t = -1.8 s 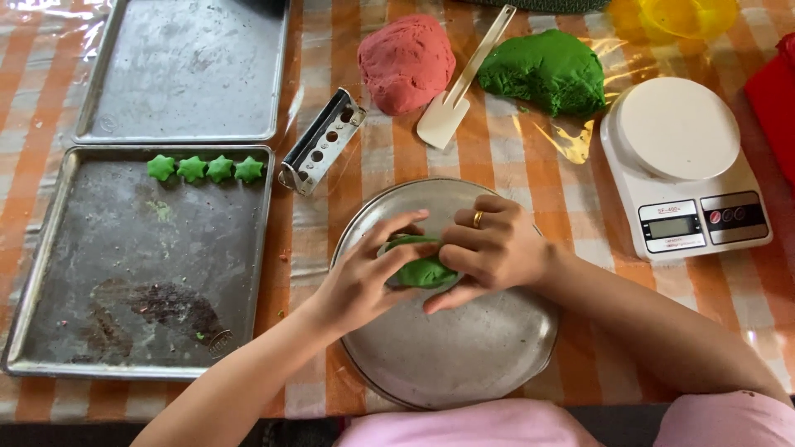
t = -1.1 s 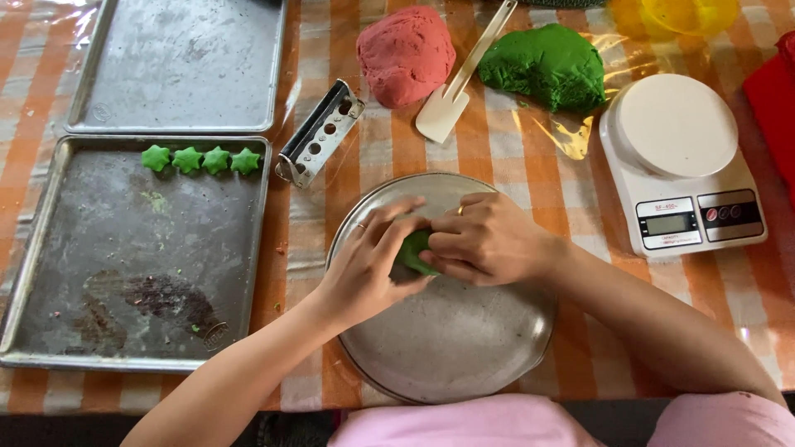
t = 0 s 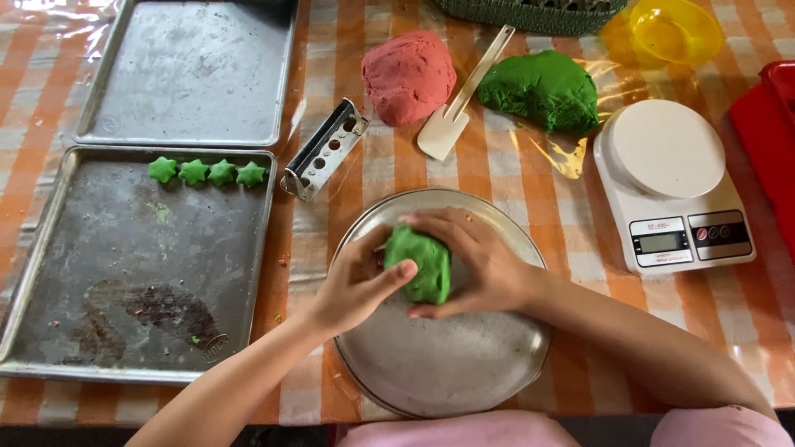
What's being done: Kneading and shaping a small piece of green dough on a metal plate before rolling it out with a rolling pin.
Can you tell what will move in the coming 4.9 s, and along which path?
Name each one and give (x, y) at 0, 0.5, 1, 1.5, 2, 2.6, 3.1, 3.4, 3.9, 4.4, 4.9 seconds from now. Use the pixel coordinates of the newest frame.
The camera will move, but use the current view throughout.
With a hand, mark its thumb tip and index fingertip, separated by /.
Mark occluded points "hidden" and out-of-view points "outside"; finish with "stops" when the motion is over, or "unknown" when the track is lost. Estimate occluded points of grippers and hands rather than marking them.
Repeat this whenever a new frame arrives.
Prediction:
small green dough ball: (419, 263) (447, 259) (436, 251) (469, 217) (472, 259) (458, 292) (433, 233) (488, 258) (430, 285) (444, 225) (479, 259)
round metal plate: (441, 302) (437, 288) (426, 261) (430, 263) (429, 264) (434, 264) (434, 265) (437, 272) (443, 270) (441, 270) (436, 268)
left hand: (426, 268)/(429, 246) (415, 347)/(415, 221) (417, 317)/(395, 207) (420, 319)/(397, 201) (418, 319)/(397, 203) (418, 314)/(399, 202) (424, 318)/(403, 204) (425, 328)/(406, 208) (409, 315)/(407, 211) (426, 323)/(406, 211) (422, 324)/(401, 197)
right hand: (403, 314)/(405, 220) (447, 297)/(419, 234) (387, 207)/(400, 201) (447, 196)/(446, 140) (457, 271)/(443, 269) (436, 313)/(415, 305) (395, 239)/(396, 216) (453, 269)/(439, 245) (372, 306)/(371, 251) (401, 202)/(400, 195) (469, 272)/(469, 256)

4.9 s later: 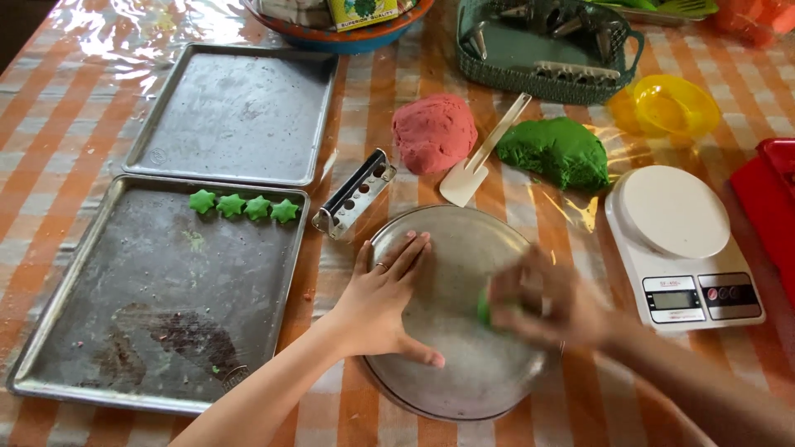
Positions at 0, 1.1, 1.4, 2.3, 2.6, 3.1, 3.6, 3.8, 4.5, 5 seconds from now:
small green dough ball: (503, 305) (448, 274) (519, 316) (494, 250) (467, 321) (470, 263) (505, 271) (464, 279) (450, 274) (498, 251)
left hand: (442, 368)/(425, 241) (438, 367)/(428, 252) (442, 367)/(426, 246) (441, 367)/(427, 244) (432, 356)/(430, 244) (434, 371)/(419, 260) (437, 370)/(429, 248) (436, 372)/(422, 280) (436, 364)/(417, 259) (438, 369)/(424, 251)
right hand: (494, 318)/(494, 303) (413, 275)/(402, 251) (519, 327)/(498, 318) (464, 202)/(452, 198) (419, 341)/(399, 312) (421, 244)/(403, 214) (502, 248)/(486, 235) (410, 253)/(394, 259) (399, 265)/(384, 255) (492, 232)/(479, 226)

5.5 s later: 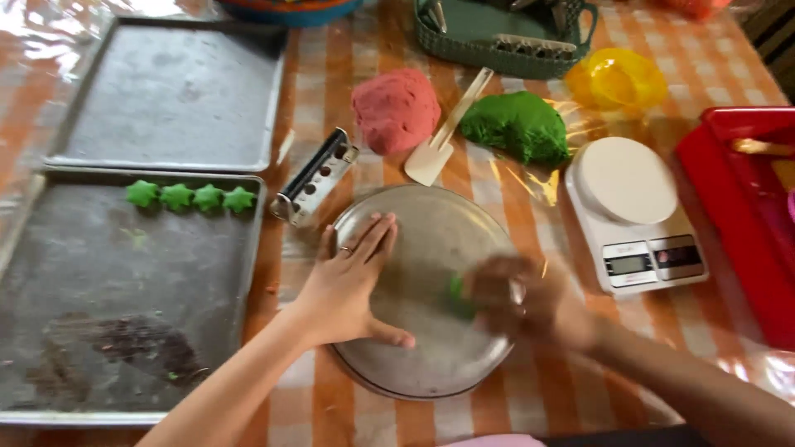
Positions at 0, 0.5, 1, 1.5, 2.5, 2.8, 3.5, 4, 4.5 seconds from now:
small green dough ball: (476, 293) (426, 307) (438, 244) (454, 259) (440, 240) (407, 284) (407, 261) (413, 268) (416, 270)
left hand: (413, 349)/(393, 228) (413, 346)/(396, 230) (416, 353)/(391, 241) (417, 348)/(393, 225) (415, 342)/(393, 221) (428, 316)/(416, 258) (412, 294)/(397, 236) (406, 291)/(406, 256) (411, 272)/(413, 276)
right hand: (473, 302)/(462, 282) (410, 336)/(401, 329) (392, 224)/(379, 210) (466, 259)/(436, 229) (426, 276)/(425, 219) (417, 274)/(401, 249) (414, 307)/(413, 227) (406, 305)/(432, 265) (423, 280)/(439, 277)

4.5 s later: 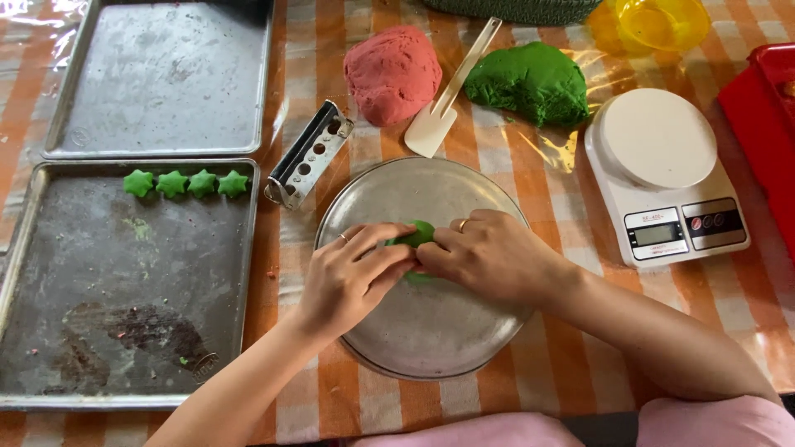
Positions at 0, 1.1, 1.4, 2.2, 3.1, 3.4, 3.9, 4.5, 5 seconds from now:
small green dough ball: (415, 251) (423, 252) (424, 246) (424, 250) (411, 248) (415, 252) (413, 258) (427, 260) (430, 265)
left hand: (410, 254)/(411, 258) (415, 267)/(415, 258) (422, 267)/(432, 253) (413, 267)/(413, 265) (386, 256)/(402, 237) (420, 299)/(410, 211) (388, 237)/(377, 204) (374, 249)/(386, 211) (386, 239)/(391, 219)
right hand: (423, 262)/(441, 257) (439, 300)/(475, 259) (424, 270)/(455, 268) (424, 285)/(456, 259) (409, 267)/(433, 269) (427, 284)/(432, 222) (419, 288)/(403, 234) (409, 280)/(388, 272) (405, 290)/(396, 272)

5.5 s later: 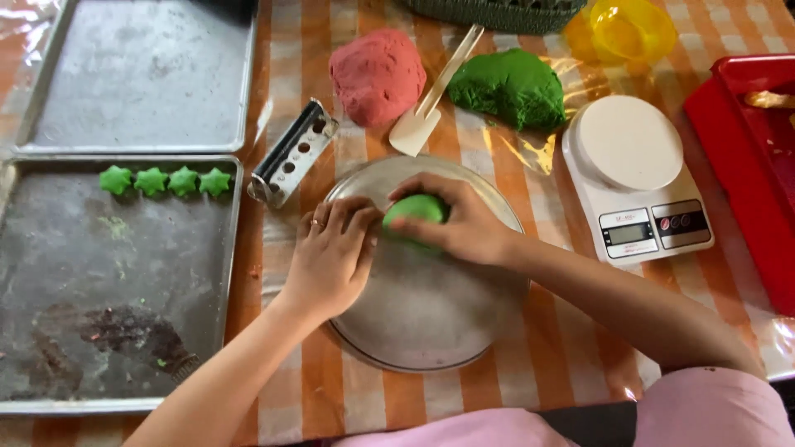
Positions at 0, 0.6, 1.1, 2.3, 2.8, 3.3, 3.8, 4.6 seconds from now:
small green dough ball: (415, 219) (419, 244) (424, 294) (420, 274) (417, 214) (463, 230) (443, 265) (418, 245)
right hand: (390, 229)/(388, 196) (402, 225)/(377, 226) (391, 323)/(394, 274) (378, 284)/(389, 281) (368, 167)/(376, 159) (464, 244)/(450, 209) (437, 307)/(420, 292) (380, 246)/(385, 244)

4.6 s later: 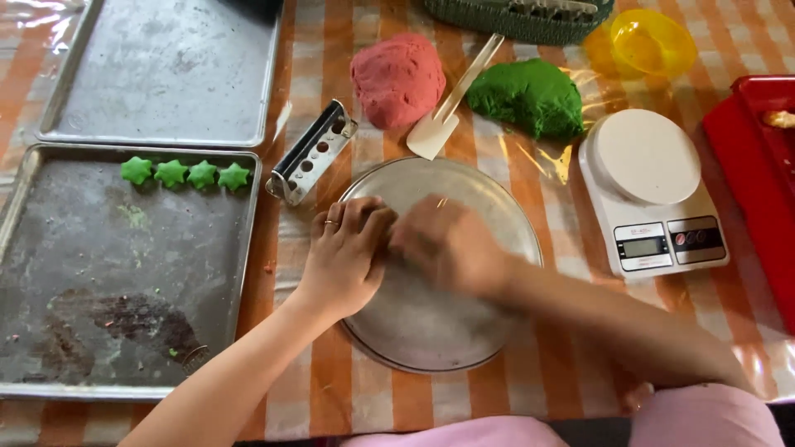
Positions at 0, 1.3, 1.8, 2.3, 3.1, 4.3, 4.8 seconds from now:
small green dough ball: (432, 246) (430, 268) (450, 267) (466, 264) (454, 248) (441, 252) (450, 238)
right hand: (395, 247)/(399, 244) (401, 274)/(405, 261) (422, 293)/(417, 268) (436, 276)/(432, 261) (470, 210)/(417, 212) (406, 267)/(412, 261) (448, 253)/(427, 239)

